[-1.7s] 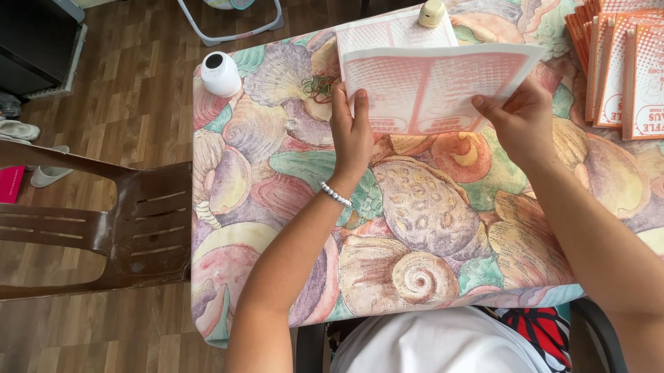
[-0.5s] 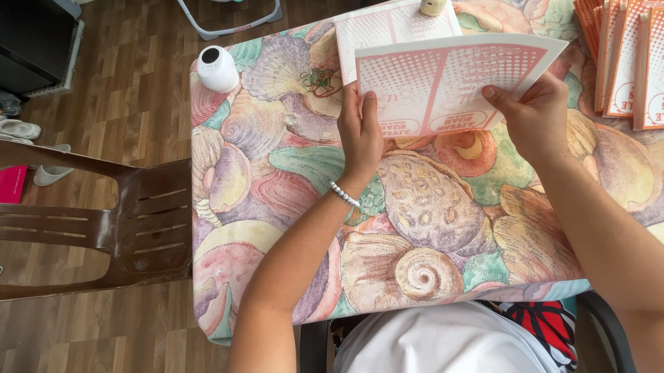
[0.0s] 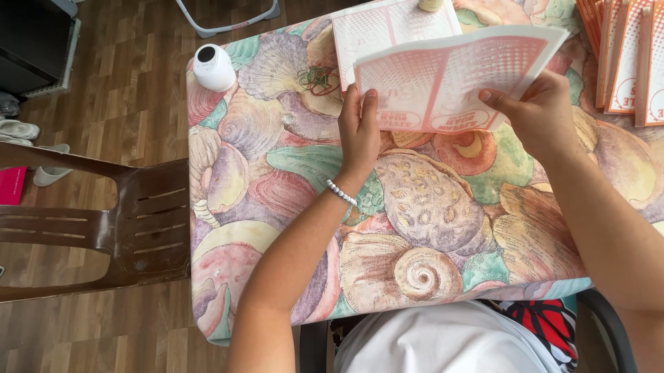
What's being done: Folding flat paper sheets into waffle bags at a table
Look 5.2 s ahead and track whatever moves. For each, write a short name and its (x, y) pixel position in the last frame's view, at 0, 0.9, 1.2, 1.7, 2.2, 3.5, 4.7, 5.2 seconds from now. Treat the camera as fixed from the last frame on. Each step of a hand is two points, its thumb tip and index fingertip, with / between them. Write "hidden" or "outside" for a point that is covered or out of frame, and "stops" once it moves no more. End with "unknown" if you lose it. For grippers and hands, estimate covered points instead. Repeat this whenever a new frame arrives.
orange and white Waffle Haus paper sheet: (441, 85) (442, 85) (443, 87) (442, 85) (444, 87) (458, 194) (452, 191) (452, 193)
left hand: (370, 93)/(371, 107) (373, 87)/(372, 100) (372, 90)/(376, 94) (373, 96)/(375, 94) (375, 97)/(374, 85) (364, 143)/(361, 134) (378, 142)/(377, 153) (389, 146)/(379, 160)
right hand: (482, 94)/(488, 81) (488, 89)/(494, 75) (486, 86)/(501, 69) (481, 88)/(491, 77) (481, 91)/(488, 86) (430, 136)/(424, 137) (437, 146)/(423, 146) (448, 153)/(422, 149)

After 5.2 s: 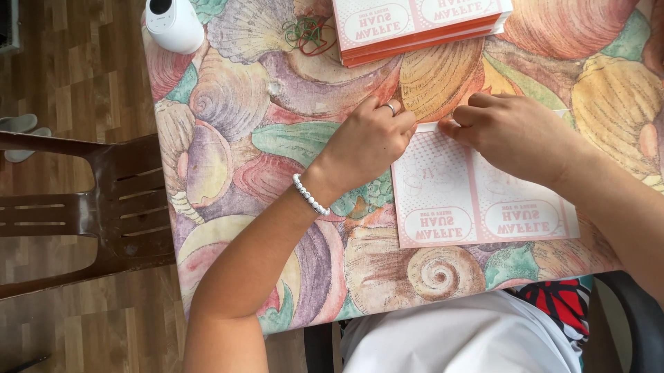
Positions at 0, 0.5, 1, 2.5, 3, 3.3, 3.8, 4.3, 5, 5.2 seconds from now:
orange and white Waffle Haus paper sheet: (479, 182) (477, 183) (478, 184) (477, 180) (476, 182) (475, 181) (472, 180) (474, 179) (485, 181) (562, 139)
left hand: (403, 124)/(391, 142) (396, 131)/(396, 143) (396, 131)/(390, 143) (435, 150)/(444, 131) (438, 144)/(468, 120) (445, 141)/(479, 118) (447, 145)/(474, 118) (445, 140)/(468, 117) (499, 144)/(502, 124) (556, 114)/(528, 105)
right hand: (475, 131)/(443, 126) (467, 134)/(430, 124) (464, 134)/(422, 126) (513, 125)/(482, 120) (535, 125)/(495, 113) (536, 123)/(494, 116) (578, 130)/(550, 118) (508, 130)/(488, 124) (602, 99)/(592, 82) outside/(657, 48)

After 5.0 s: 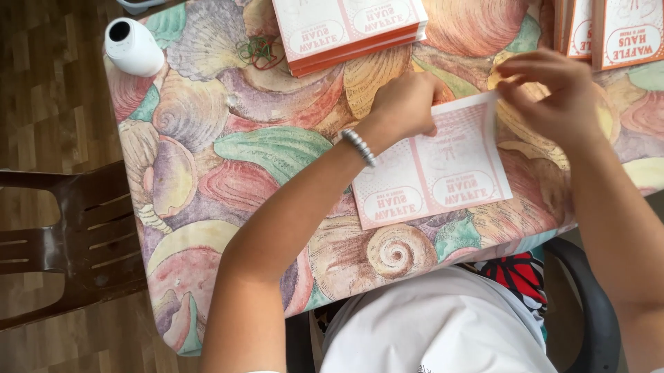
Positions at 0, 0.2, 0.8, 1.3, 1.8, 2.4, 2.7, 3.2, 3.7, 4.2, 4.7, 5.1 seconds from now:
orange and white Waffle Haus paper sheet: (425, 164) (471, 116) (464, 96) (463, 94) (459, 92) (448, 138) (412, 179) (406, 178) (407, 177) (406, 179) stops
left hand: (433, 131)/(431, 112) (459, 94)/(436, 89) (399, 103)/(382, 124) (396, 102)/(404, 96) (396, 103)/(404, 101) (400, 131)/(405, 130) (325, 136)/(329, 133) (350, 162)/(335, 134) stops
right hand: (504, 83)/(494, 70) (646, 93)/(535, 38) (496, 97)/(511, 80) (490, 91)/(507, 77) (479, 39)/outside (393, 22)/(392, 31) (348, 108)/(346, 107) (343, 126)/(339, 120) (345, 129)/(344, 125) (363, 136)/(354, 132) (366, 135)/(374, 139) (370, 137)/(349, 131)

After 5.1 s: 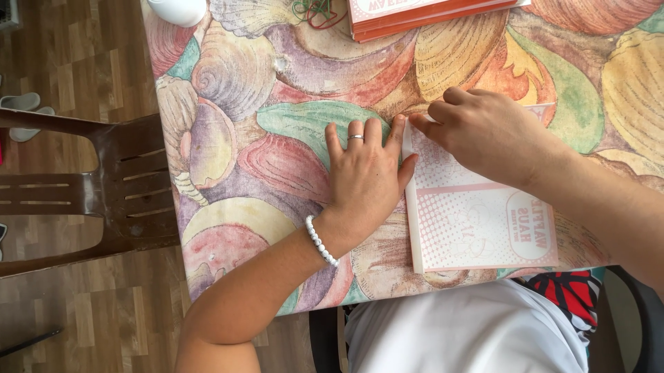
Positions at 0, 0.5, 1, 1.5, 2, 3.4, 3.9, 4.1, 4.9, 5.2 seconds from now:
orange and white Waffle Haus paper sheet: (480, 189) (478, 189) (480, 188) (484, 190) (484, 190) (497, 135) (534, 81) (523, 93) (507, 128) (545, 86)
left hand: (415, 156)/(401, 116) (410, 153)/(427, 117) (417, 156)/(443, 112) (422, 149)/(457, 111) (428, 142)/(460, 112) (447, 88)/(438, 74) (446, 94)/(454, 87) (439, 88)/(443, 78) (484, 99)/(473, 7) (491, 115)/(456, 34)
right hand: (443, 127)/(418, 118) (528, 114)/(494, 110) (546, 118)/(515, 114) (550, 116)/(488, 108) (555, 120)/(505, 111) (536, 116)/(524, 73) (569, 75)/(577, 48) (564, 92)/(571, 73) (490, 149)/(509, 6) (519, 92)/(538, 73)

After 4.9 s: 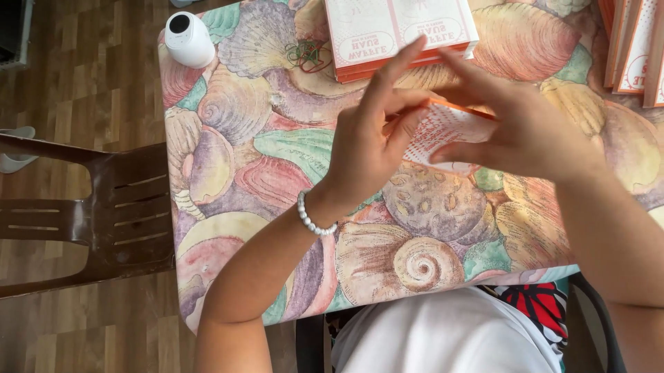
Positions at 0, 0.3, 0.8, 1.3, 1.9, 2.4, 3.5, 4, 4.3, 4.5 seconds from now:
orange and white Waffle Haus paper sheet: (448, 133) (472, 104) (469, 117) (466, 121) (461, 124) (428, 124) (428, 133) (433, 141) stops
left hand: (429, 111)/(410, 46) (431, 118)/(405, 67) (425, 114)/(426, 100) (426, 115)/(427, 99) (425, 114)/(424, 99) (407, 103)/(413, 99) (392, 106)/(391, 106) (412, 107)/(408, 80) (408, 101)/(406, 93) (407, 100)/(405, 92)
right hand: (442, 154)/(443, 51) (460, 112)/(472, 98) (465, 124)/(473, 88) (454, 122)/(470, 108) (450, 122)/(466, 113) (450, 148)/(467, 120) (466, 117)/(475, 102) (484, 107)/(499, 97) (482, 125)/(500, 87) (495, 113)/(509, 99)

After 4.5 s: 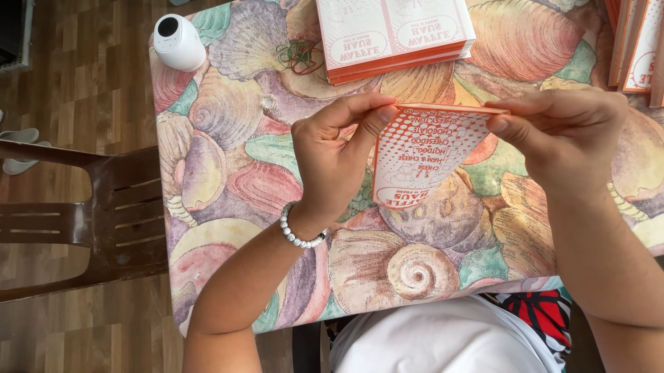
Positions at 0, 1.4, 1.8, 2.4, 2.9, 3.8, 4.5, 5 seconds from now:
orange and white Waffle Haus paper sheet: (425, 150) (442, 136) (466, 151) stops
left hand: (391, 111)/(389, 102) (386, 131)/(389, 129) (404, 149)/(419, 142) (420, 172)/(431, 138) (420, 176)/(433, 135) (427, 179)/(437, 133) (423, 179)/(433, 135) (427, 178)/(430, 134)
right hand: (488, 120)/(503, 104) (401, 158)/(408, 160) (438, 194)/(433, 189) (483, 186)/(464, 180) (499, 195)/(491, 184) (458, 154)/(443, 126) (514, 133)/(503, 118) (527, 187)/(512, 183)

